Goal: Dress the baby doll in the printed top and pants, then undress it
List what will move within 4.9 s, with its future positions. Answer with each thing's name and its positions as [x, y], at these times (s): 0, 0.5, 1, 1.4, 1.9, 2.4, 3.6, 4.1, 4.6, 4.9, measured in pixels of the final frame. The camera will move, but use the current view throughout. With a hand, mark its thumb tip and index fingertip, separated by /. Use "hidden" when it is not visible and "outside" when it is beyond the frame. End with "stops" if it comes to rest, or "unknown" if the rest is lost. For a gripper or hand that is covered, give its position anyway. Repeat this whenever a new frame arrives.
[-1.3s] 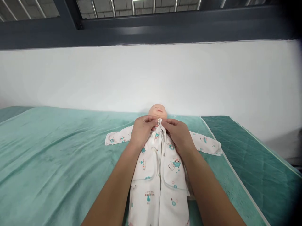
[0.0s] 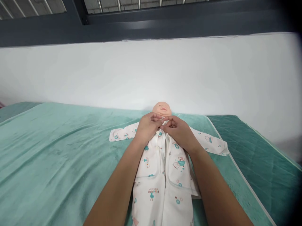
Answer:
left hand: [166, 121]/[163, 119] [163, 123]/[165, 119] [161, 121]/[166, 120] [160, 121]/[165, 119] [160, 121]/[164, 119] [158, 121]/[164, 119] [160, 131]/[160, 133] [164, 131]/[164, 133] [162, 135]/[164, 135] [163, 136]/[162, 134]
right hand: [163, 127]/[163, 122] [167, 122]/[165, 120] [171, 120]/[168, 119] [171, 121]/[166, 122] [169, 124]/[163, 123] [171, 124]/[163, 123] [169, 139]/[169, 141] [167, 135]/[168, 135] [167, 138]/[166, 135] [162, 142]/[165, 136]

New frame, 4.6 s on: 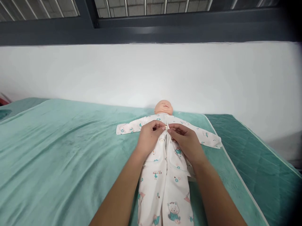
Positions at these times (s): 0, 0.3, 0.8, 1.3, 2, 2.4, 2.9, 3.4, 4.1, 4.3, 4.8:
left hand: [165, 127]/[166, 127] [165, 127]/[164, 126] [165, 130]/[166, 127] [164, 128]/[163, 126] [163, 144]/[162, 144] [163, 140]/[161, 141] [163, 137]/[160, 140] [165, 138]/[161, 141] [171, 138]/[167, 142] [170, 139]/[167, 142] [169, 140]/[167, 141]
right hand: [169, 129]/[168, 127] [165, 133]/[167, 128] [166, 135]/[165, 130] [165, 134]/[165, 126] [170, 149]/[169, 147] [170, 148]/[170, 148] [171, 148]/[172, 151] [170, 142]/[177, 149] [169, 138]/[173, 148] [169, 138]/[170, 148] [172, 134]/[172, 142]

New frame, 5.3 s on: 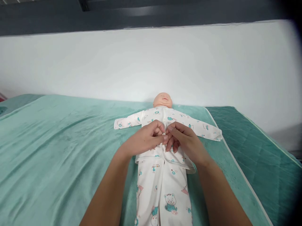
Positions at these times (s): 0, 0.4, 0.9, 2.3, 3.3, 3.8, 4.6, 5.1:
white printed baby top: [165, 129] [164, 129] [164, 129] [162, 130] [162, 130] [162, 130] [163, 137] [163, 136]
left hand: [167, 137]/[164, 135] [161, 137]/[164, 134] [160, 135]/[163, 133] [152, 120]/[157, 119] [154, 123]/[165, 121] [154, 122]/[162, 117] [118, 131]/[118, 120] [112, 131]/[115, 119]
right hand: [169, 127]/[169, 135] [168, 128]/[168, 135] [165, 131]/[165, 133] [172, 126]/[168, 118] [168, 127]/[164, 124] [172, 126]/[169, 121] [202, 145]/[210, 133] [207, 147]/[214, 138]

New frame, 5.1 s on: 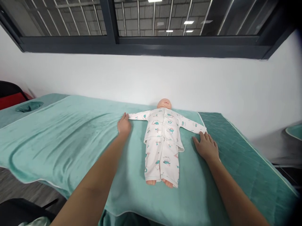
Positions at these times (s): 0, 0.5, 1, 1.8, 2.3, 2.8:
left hand: [126, 122]/[128, 115] [131, 134]/[133, 128] [144, 179]/[149, 172] [138, 181]/[140, 181] [132, 193]/[137, 190] [131, 194]/[138, 192]
right hand: [195, 137]/[201, 132] [192, 143]/[197, 136] [179, 192]/[180, 178] [160, 187]/[158, 184] [169, 184]/[174, 184] [170, 184]/[172, 185]

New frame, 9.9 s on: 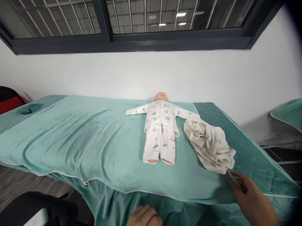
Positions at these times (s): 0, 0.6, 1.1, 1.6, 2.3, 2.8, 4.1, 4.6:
right hand: [226, 178]/[229, 175] [201, 148]/[202, 144] [163, 101]/[162, 99] [163, 102]/[163, 100] [163, 103]/[162, 101] [163, 103]/[161, 102] [165, 106]/[162, 107] [163, 107]/[160, 107]

